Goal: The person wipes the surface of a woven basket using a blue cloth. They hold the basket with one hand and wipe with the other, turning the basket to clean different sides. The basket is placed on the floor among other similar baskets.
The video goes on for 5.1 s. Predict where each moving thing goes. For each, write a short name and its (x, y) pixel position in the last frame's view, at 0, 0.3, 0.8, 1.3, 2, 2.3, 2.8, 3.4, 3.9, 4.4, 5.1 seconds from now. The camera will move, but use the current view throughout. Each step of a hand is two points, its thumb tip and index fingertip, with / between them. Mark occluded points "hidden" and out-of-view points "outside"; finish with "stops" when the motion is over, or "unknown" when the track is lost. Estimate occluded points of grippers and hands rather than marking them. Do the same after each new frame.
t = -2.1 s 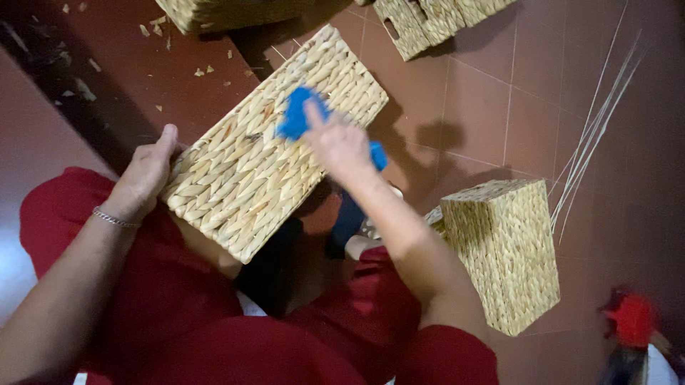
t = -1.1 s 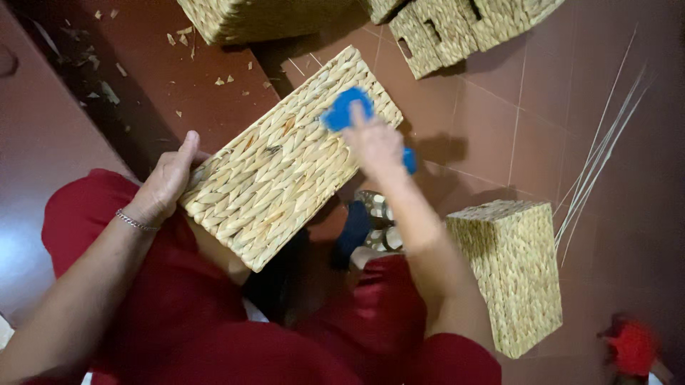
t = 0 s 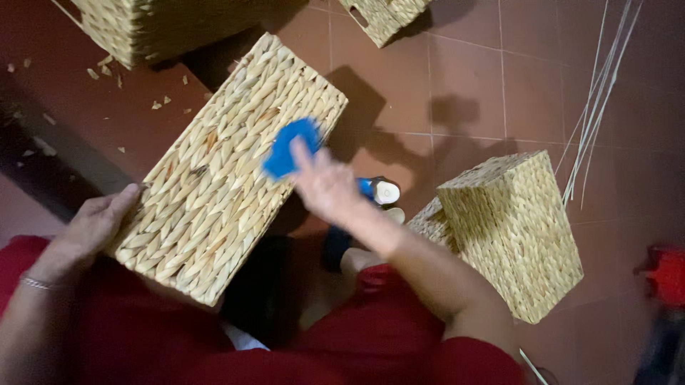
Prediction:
rectangular woven basket: (228, 173) (224, 171) (239, 177) (284, 104) (229, 131) (231, 144) (227, 117) (210, 131) (210, 124) (213, 121) (203, 122)
blue cloth: (292, 148) (233, 248) (333, 111) (396, 84) (238, 238) (257, 90) (167, 210) (209, 34) (202, 120) (225, 110) (298, 13)
left hand: (136, 187)/(149, 198) (189, 127)/(183, 126) (256, 71)/(241, 93) (205, 77)/(205, 108) (159, 171)/(177, 159) (165, 170)/(187, 161) (127, 121)/(175, 131) (122, 129)/(162, 130) (125, 124)/(166, 124) (118, 122)/(151, 124) (114, 126)/(146, 122)
right hand: (292, 177)/(301, 140) (251, 269)/(230, 239) (332, 138)/(345, 104) (397, 103)/(409, 62) (257, 270)/(234, 228) (271, 128)/(265, 81) (201, 241)/(173, 200) (218, 72)/(228, 34) (227, 147)/(223, 120) (235, 147)/(239, 104) (295, 29)/outside

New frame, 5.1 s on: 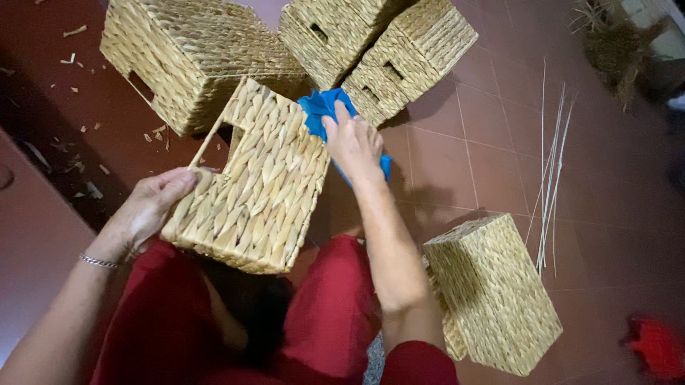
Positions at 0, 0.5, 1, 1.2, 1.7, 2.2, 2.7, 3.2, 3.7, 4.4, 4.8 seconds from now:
blue cloth: (326, 112) (285, 228) (320, 105) (282, 97) (211, 210) (284, 83) (220, 220) (311, 123) (263, 211) (274, 225) (314, 165)
left hand: (190, 177)/(208, 177) (186, 174)/(203, 174) (187, 173)/(211, 176) (177, 165)/(208, 180) (166, 157)/(211, 175) (198, 179)/(219, 180) (195, 175)/(213, 177) (196, 180)/(211, 183) (190, 176)/(208, 178) (184, 179)/(201, 180) (189, 182)/(206, 181)
right hand: (324, 122)/(338, 104) (294, 253)/(294, 214) (317, 115)/(333, 95) (281, 119)/(301, 81) (229, 235)/(225, 202) (278, 101)/(287, 77) (240, 238)/(231, 209) (308, 144)/(319, 126) (275, 230)/(266, 200) (285, 247)/(279, 214) (314, 190)/(313, 158)

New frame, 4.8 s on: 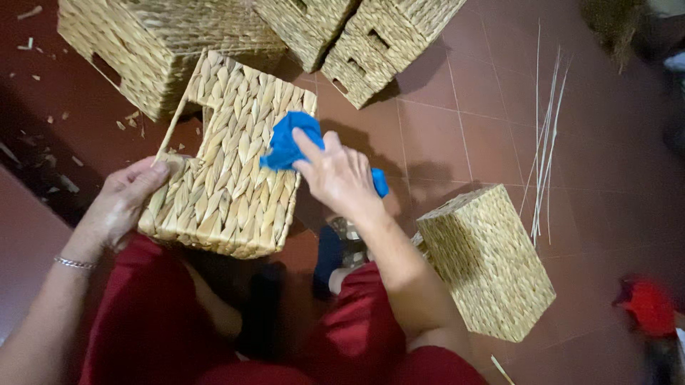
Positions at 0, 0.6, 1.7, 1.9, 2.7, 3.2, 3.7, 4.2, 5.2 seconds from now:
rectangular woven basket: (229, 156) (220, 174) (252, 206) (271, 185) (251, 187) (246, 196) (252, 184) (248, 197) (246, 198)
blue cloth: (293, 141) (320, 112) (396, 137) (384, 138) (265, 176) (256, 157) (169, 262) (262, 143) (254, 194)
left hand: (164, 167)/(183, 165) (158, 194)/(179, 185) (247, 122)/(246, 138) (243, 131)/(242, 145) (192, 198)/(203, 201) (176, 216)/(182, 225) (168, 218)/(184, 234) (171, 221)/(188, 234) (174, 220)/(191, 238)
right hand: (296, 168)/(292, 134) (316, 134)/(322, 103) (386, 151)/(404, 123) (376, 148)/(395, 120) (269, 202)/(270, 171) (259, 180)/(260, 151) (194, 277)/(170, 254) (259, 165)/(267, 134) (259, 222)/(264, 190)

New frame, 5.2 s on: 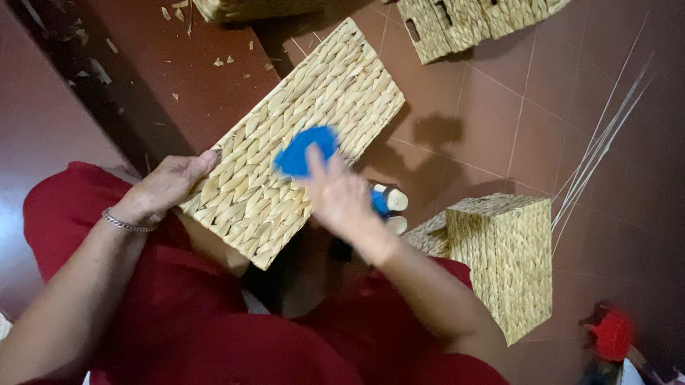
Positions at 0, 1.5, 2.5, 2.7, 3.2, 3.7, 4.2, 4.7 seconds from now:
blue cloth: (306, 152) (370, 127) (368, 117) (302, 139) (297, 106) (288, 84) (344, 59) (306, 134)
left hand: (212, 155)/(223, 175) (199, 149)/(208, 164) (198, 146)/(211, 165) (198, 146)/(214, 168) (203, 149)/(217, 165) (204, 150)/(224, 168) (207, 156)/(222, 172) (207, 155)/(220, 174)
right hand: (304, 183)/(318, 150) (362, 151)/(376, 121) (360, 137)/(377, 108) (308, 167)/(315, 140) (316, 127)/(305, 100) (285, 114)/(301, 90) (340, 83)/(351, 49) (300, 162)/(316, 134)

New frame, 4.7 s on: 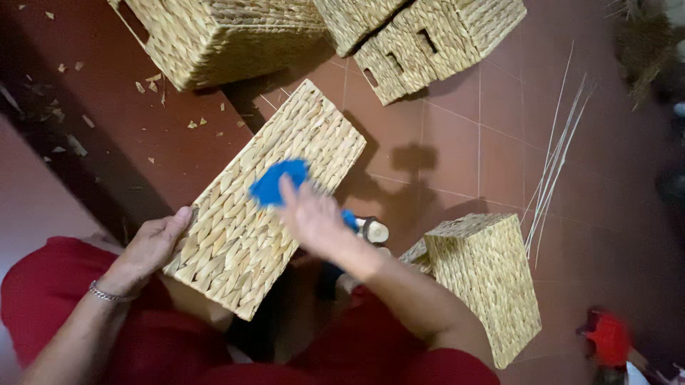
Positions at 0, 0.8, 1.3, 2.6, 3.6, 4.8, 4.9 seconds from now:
blue cloth: (279, 183) (340, 151) (247, 284) (308, 176) (292, 151) (224, 217) (202, 272)
left hand: (186, 212)/(200, 229) (180, 210)/(190, 219) (181, 204)/(192, 213) (182, 193)/(200, 204) (179, 190)/(201, 209) stops
right hand: (276, 209)/(290, 182) (333, 172)/(346, 142) (263, 306)/(249, 275) (306, 197)/(315, 167) (284, 171)/(299, 143) (236, 245)/(238, 205) (221, 293)/(212, 257)

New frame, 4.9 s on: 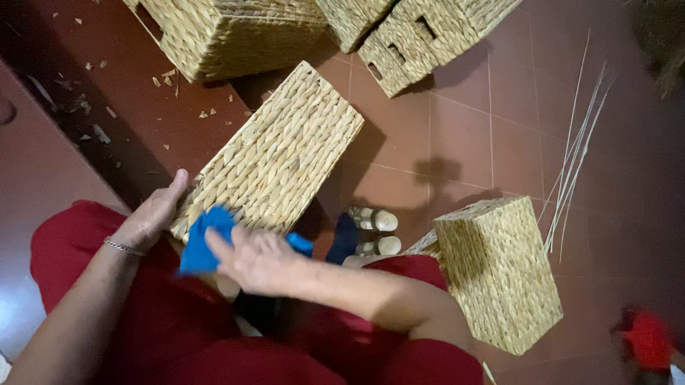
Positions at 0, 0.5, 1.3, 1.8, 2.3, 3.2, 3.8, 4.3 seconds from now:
blue cloth: (208, 241) (323, 151) (328, 160) (247, 261) (328, 144) (292, 125) (188, 221) (280, 123)
left hand: (184, 170)/(209, 191) (187, 172)/(207, 192) (189, 176)/(205, 190) (187, 176)/(202, 197) (179, 167)/(205, 193) (174, 164)/(211, 195) (165, 161)/(210, 188) (176, 160)/(212, 186)
right hand: (226, 262)/(217, 227) (319, 174)/(327, 142) (330, 181)/(334, 154) (261, 282)/(249, 252) (324, 166)/(333, 136) (290, 146)/(299, 119) (215, 224)/(189, 208) (276, 145)/(290, 123)

